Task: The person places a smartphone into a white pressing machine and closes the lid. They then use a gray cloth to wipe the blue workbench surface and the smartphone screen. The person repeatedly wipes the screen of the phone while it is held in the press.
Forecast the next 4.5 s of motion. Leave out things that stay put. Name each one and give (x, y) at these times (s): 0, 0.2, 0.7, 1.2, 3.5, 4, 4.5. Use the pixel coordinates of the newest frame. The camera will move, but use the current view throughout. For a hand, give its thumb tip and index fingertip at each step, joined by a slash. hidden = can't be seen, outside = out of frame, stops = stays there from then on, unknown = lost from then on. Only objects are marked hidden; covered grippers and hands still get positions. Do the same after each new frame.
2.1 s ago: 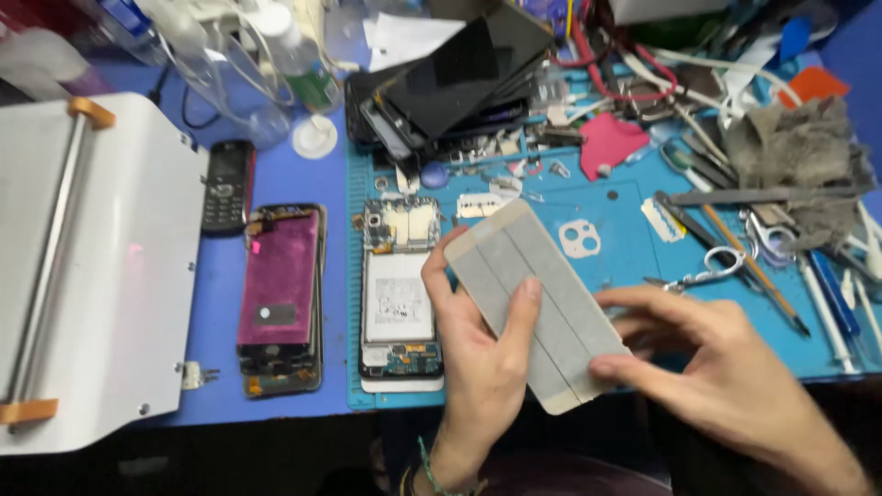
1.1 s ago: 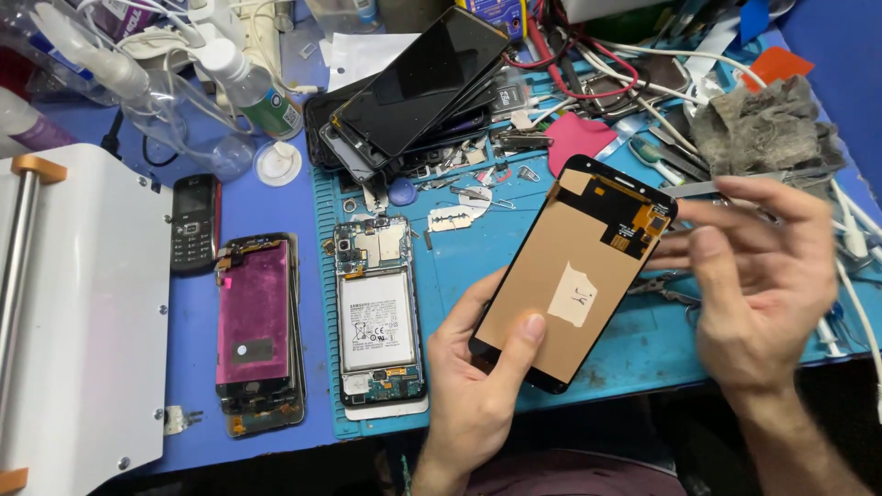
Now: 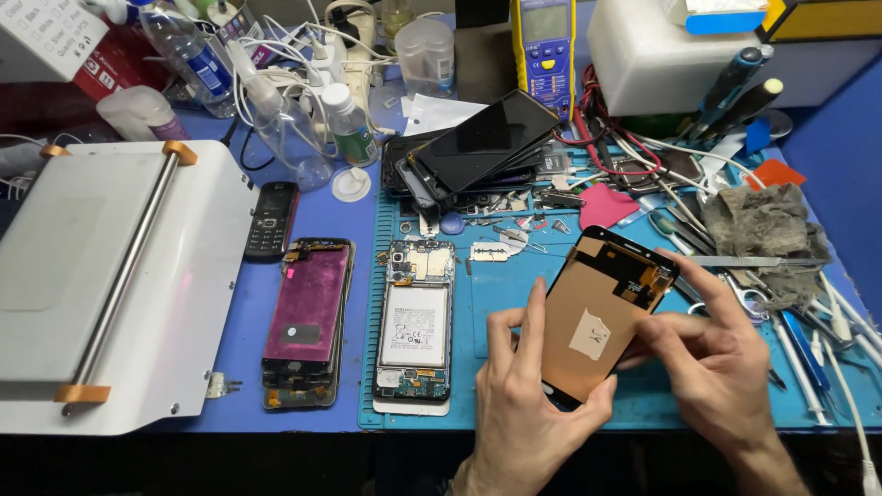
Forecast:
phone screen panel with tan backing: (599, 317) (600, 317) (601, 319) (599, 316) (54, 265) stops
left hand: (605, 382)/(537, 282) (605, 386)/(538, 285) (601, 389)/(543, 283) (598, 381)/(536, 283) outside (49, 244)/(38, 183) (35, 233)/(75, 240)
right hand: (645, 332)/(670, 254) (637, 344)/(676, 254) (635, 329)/(672, 257) (608, 357)/(664, 254) unknown

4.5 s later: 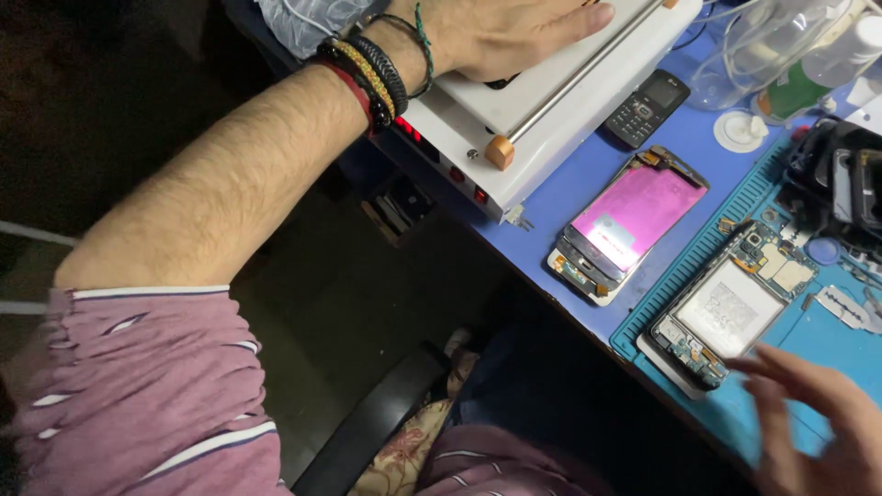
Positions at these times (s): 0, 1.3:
left hand: (595, 13)/(567, 33) (595, 25)/outside
right hand: (633, 457)/(626, 397) (525, 405)/(523, 359)

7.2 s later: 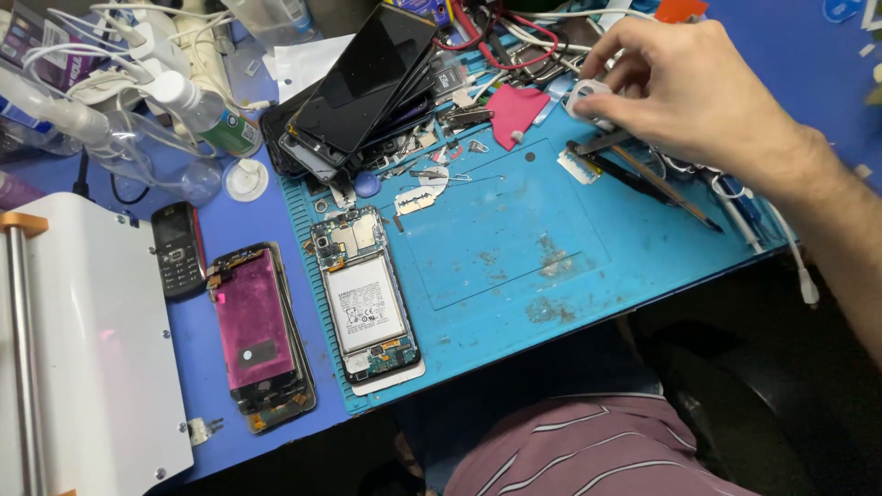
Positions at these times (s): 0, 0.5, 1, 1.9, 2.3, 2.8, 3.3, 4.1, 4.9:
ragged gray cloth: hidden (672, 86) (660, 155) (607, 258) (607, 258) (607, 258) (607, 258) (644, 221) (650, 142)
stack of black phone screens: (356, 94) (356, 94) (356, 94) (352, 125) (353, 118) (351, 122) (357, 114) stops
right hand: (582, 109)/(596, 78) (656, 52)/(652, 35) (636, 140)/(603, 139) (395, 156)/(323, 96) (371, 163)/(317, 97) (346, 179)/(292, 115) (321, 192)/(220, 79) (663, 245)/(619, 215) (645, 164)/(681, 127)

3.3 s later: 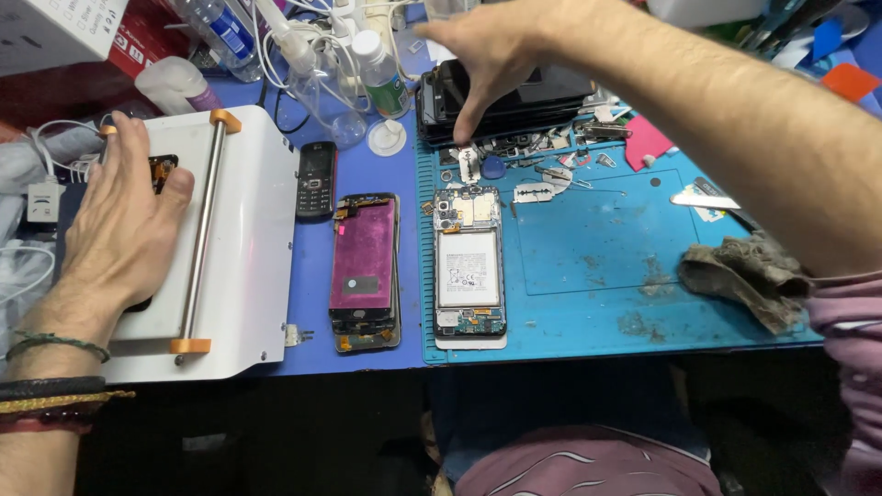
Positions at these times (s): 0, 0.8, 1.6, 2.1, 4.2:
ragged gray cloth: (744, 280) (806, 252) (824, 183) outside (563, 242)
left hand: (180, 171)/(120, 122) (170, 156)/(185, 159) (190, 167)/(161, 130) (184, 164)/(185, 149) (164, 166)/(187, 161)
right hand: (473, 149)/(420, 27) (807, 286)/(770, 243) (801, 206)/(858, 178) outside (568, 251)/(539, 228)

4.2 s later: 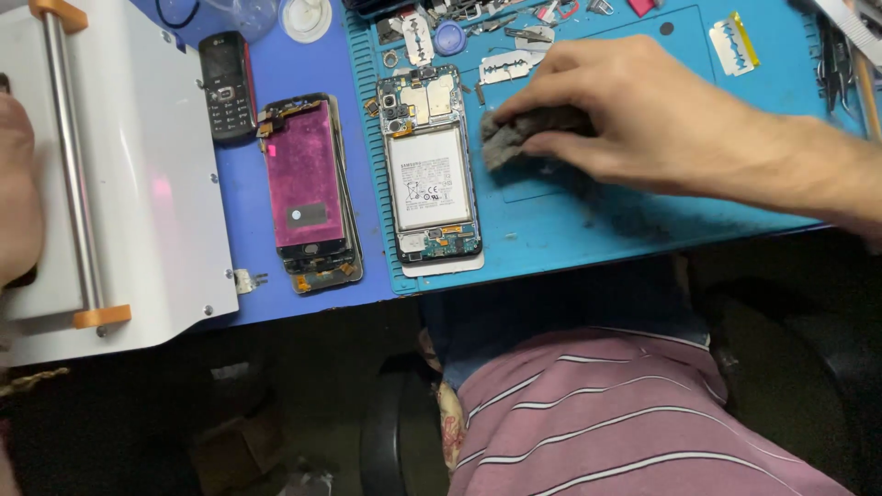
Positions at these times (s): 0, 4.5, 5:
ragged gray cloth: (531, 135) (686, 127) (679, 82)
right hand: (541, 145)/(501, 119) (779, 125)/(677, 103) (749, 99)/(675, 53)

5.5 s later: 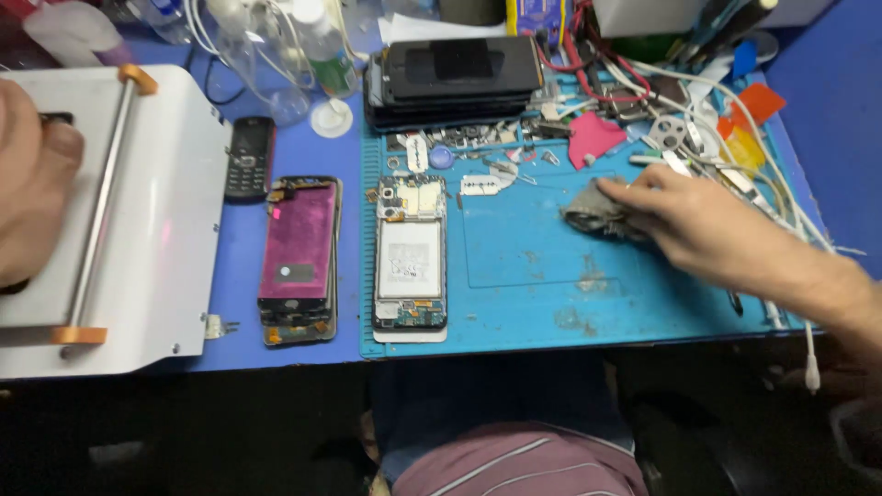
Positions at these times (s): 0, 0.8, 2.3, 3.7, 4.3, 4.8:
ragged gray cloth: (604, 211) (609, 293) (594, 334) (705, 289) (746, 289) (697, 274)
left hand: (56, 123)/(19, 91) (57, 127)/(12, 80) (551, 319)/(563, 301) (594, 309)/(596, 301) (678, 309)/(693, 272) (627, 292)/(602, 250)
right hand: (639, 221)/(598, 184) (668, 312)/(596, 288) (639, 319)/(676, 310) (766, 259)/(749, 244) (830, 254)/(822, 220) (803, 243)/(789, 216)

